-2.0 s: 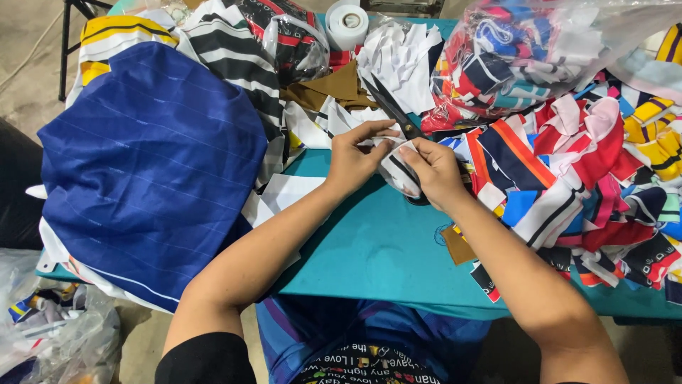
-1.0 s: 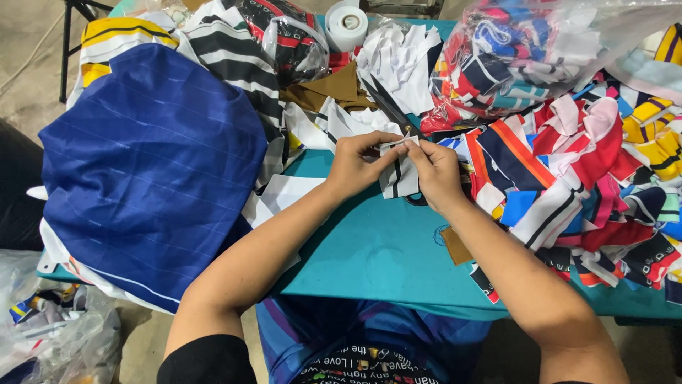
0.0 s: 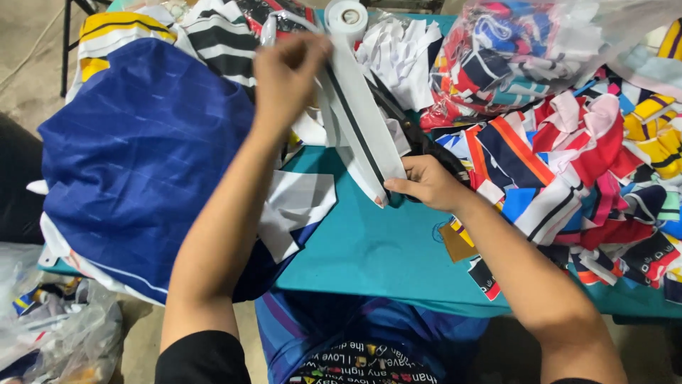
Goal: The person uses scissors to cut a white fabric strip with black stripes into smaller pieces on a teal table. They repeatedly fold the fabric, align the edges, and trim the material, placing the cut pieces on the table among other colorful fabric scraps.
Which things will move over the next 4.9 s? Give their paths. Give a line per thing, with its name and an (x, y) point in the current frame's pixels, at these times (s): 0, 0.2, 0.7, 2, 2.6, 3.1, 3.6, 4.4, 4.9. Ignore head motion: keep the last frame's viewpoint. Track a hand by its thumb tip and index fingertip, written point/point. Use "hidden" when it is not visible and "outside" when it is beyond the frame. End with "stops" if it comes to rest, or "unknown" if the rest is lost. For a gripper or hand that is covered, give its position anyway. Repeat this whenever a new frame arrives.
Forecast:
white fabric strip with black stripe: (358, 123) (338, 105) (378, 135) (443, 171) (446, 175) (446, 170) (444, 174) (386, 165) (383, 164)
left hand: (327, 45)/(333, 46) (270, 5)/(279, 14) (265, 53)/(272, 56) (335, 114)/(340, 117) (345, 131)/(345, 136) (342, 124)/(339, 128) (350, 134)/(345, 139) stops
right hand: (385, 186)/(376, 190) (393, 184)/(388, 195) (477, 192)/(459, 187) (533, 200)/(546, 170) (536, 197)/(544, 180) (553, 190)/(561, 185) (541, 156)/(542, 151) (350, 130)/(348, 121) (366, 136)/(367, 132)

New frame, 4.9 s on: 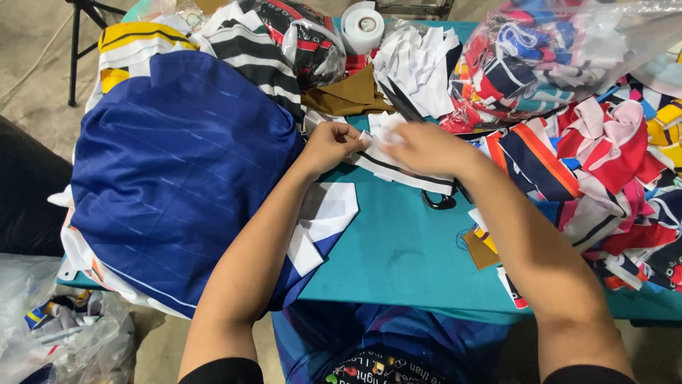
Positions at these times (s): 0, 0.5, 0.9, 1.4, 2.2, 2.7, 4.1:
white fabric strip with black stripe: (403, 171) (407, 167) (404, 167) (401, 158) (404, 155) (407, 155) (420, 164)
left hand: (368, 142)/(366, 145) (372, 144)/(369, 142) (377, 147)/(378, 139) (386, 147)/(393, 142) (374, 150)/(379, 140) (374, 149)/(377, 143) (394, 179)/(410, 176)
right hand: (388, 144)/(387, 140) (473, 168)/(470, 147) (418, 163)/(425, 130) (420, 165)/(416, 157) (433, 156)/(426, 148) (439, 154)/(431, 147) (445, 141)/(449, 139)

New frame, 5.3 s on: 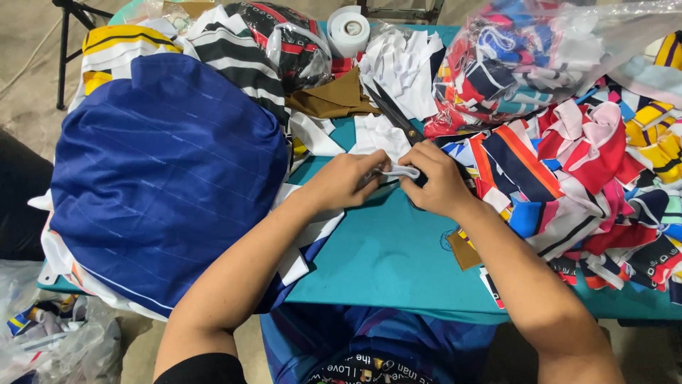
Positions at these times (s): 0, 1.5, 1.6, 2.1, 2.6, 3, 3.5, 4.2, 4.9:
white fabric strip with black stripe: (395, 173) (391, 174) (392, 174) (393, 170) (391, 173) (390, 171) (390, 173) (393, 189) (391, 192)
left hand: (379, 181)/(389, 170) (377, 176)/(388, 171) (379, 177)/(389, 173) (378, 170)/(382, 167) (383, 175)/(387, 168) (383, 173)/(387, 164) (380, 176)/(381, 172) (392, 190)/(392, 176) (391, 175)/(388, 177)
right hand: (402, 174)/(395, 168) (390, 186)/(389, 177) (390, 186)/(392, 181) (401, 172)/(411, 171) (397, 175)/(395, 166) (398, 174)/(397, 168) (400, 173)/(398, 172) (396, 178)/(399, 162) (393, 175)/(393, 160)

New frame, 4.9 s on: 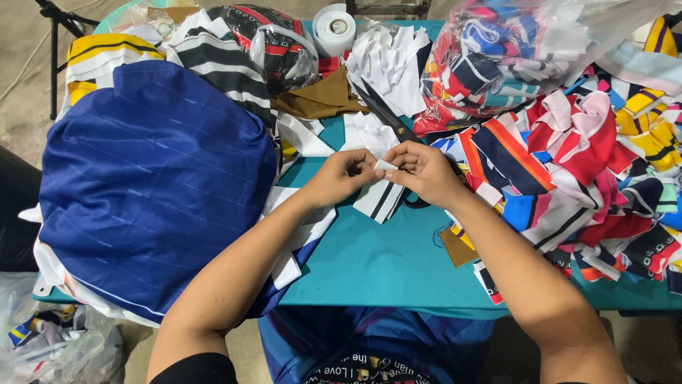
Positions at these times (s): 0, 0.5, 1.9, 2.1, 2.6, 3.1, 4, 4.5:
white fabric strip with black stripe: (382, 191) (382, 181) (378, 179) (379, 181) (380, 174) (379, 172) (378, 162) (385, 169)
left hand: (381, 174)/(378, 176) (379, 171)/(381, 169) (379, 176)/(381, 160) (379, 173)/(380, 165) (377, 174)/(378, 160) (380, 173)/(382, 162) (375, 163)/(379, 145) (379, 172)/(391, 157)
right hand: (383, 174)/(383, 159) (386, 170)/(383, 159) (394, 168)/(384, 163) (395, 170)/(383, 161) (390, 173)/(385, 159) (389, 175)/(382, 160) (379, 179)/(381, 162) (374, 173)/(388, 175)

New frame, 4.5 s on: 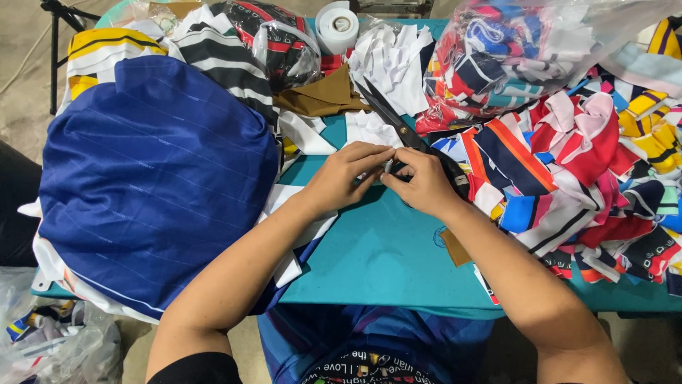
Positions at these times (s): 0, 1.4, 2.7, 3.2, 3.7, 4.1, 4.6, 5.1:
white fabric strip with black stripe: (388, 165) (387, 158) (430, 132) hidden hidden hidden hidden hidden
left hand: (382, 169)/(394, 154) (378, 160)/(380, 150) (417, 130)/(428, 118) (419, 134)/(425, 139) (428, 144)/(428, 149) (448, 173)/(436, 172) (444, 188)/(432, 185) (436, 162)/(423, 171)
right hand: (376, 170)/(390, 172) (385, 162)/(384, 153) (433, 136)/(435, 122) (601, 102)/(584, 99) outside/(679, 50) (455, 136)/(463, 97) (408, 185)/(402, 156) (486, 226)/(499, 193)

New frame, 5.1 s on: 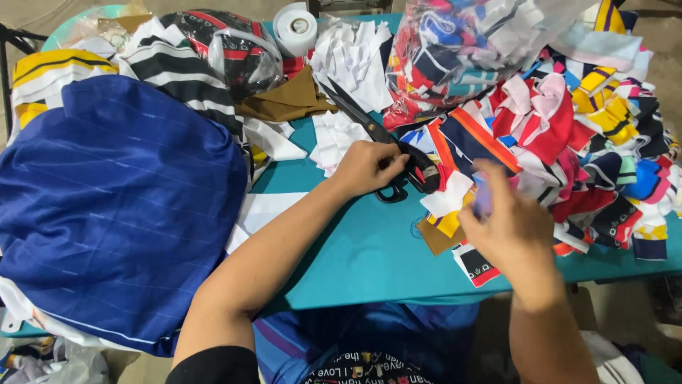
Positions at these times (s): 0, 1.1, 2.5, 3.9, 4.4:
large black scissors: (373, 128) (373, 128) (373, 128) (372, 127) (388, 115)
white fabric piece with black and pink stripes: (336, 141) (336, 141) (336, 141) (338, 144) (342, 161)
navy fabric scrap with orange stripes: (473, 143) (473, 143) (465, 141) (438, 142) (438, 142)
black and red patterned fabric scrap: (477, 265) (477, 265) (498, 239) hidden hidden
left hand: (408, 155)/(397, 165) (449, 212)/(443, 204) (433, 146)/(431, 140) (352, 155)/(342, 154) (342, 141)/(341, 163)
right hand: (463, 215)/(472, 181) (519, 216)/(518, 244) (470, 225)/(471, 227) (372, 139)/(375, 120) (384, 126)/(394, 105)

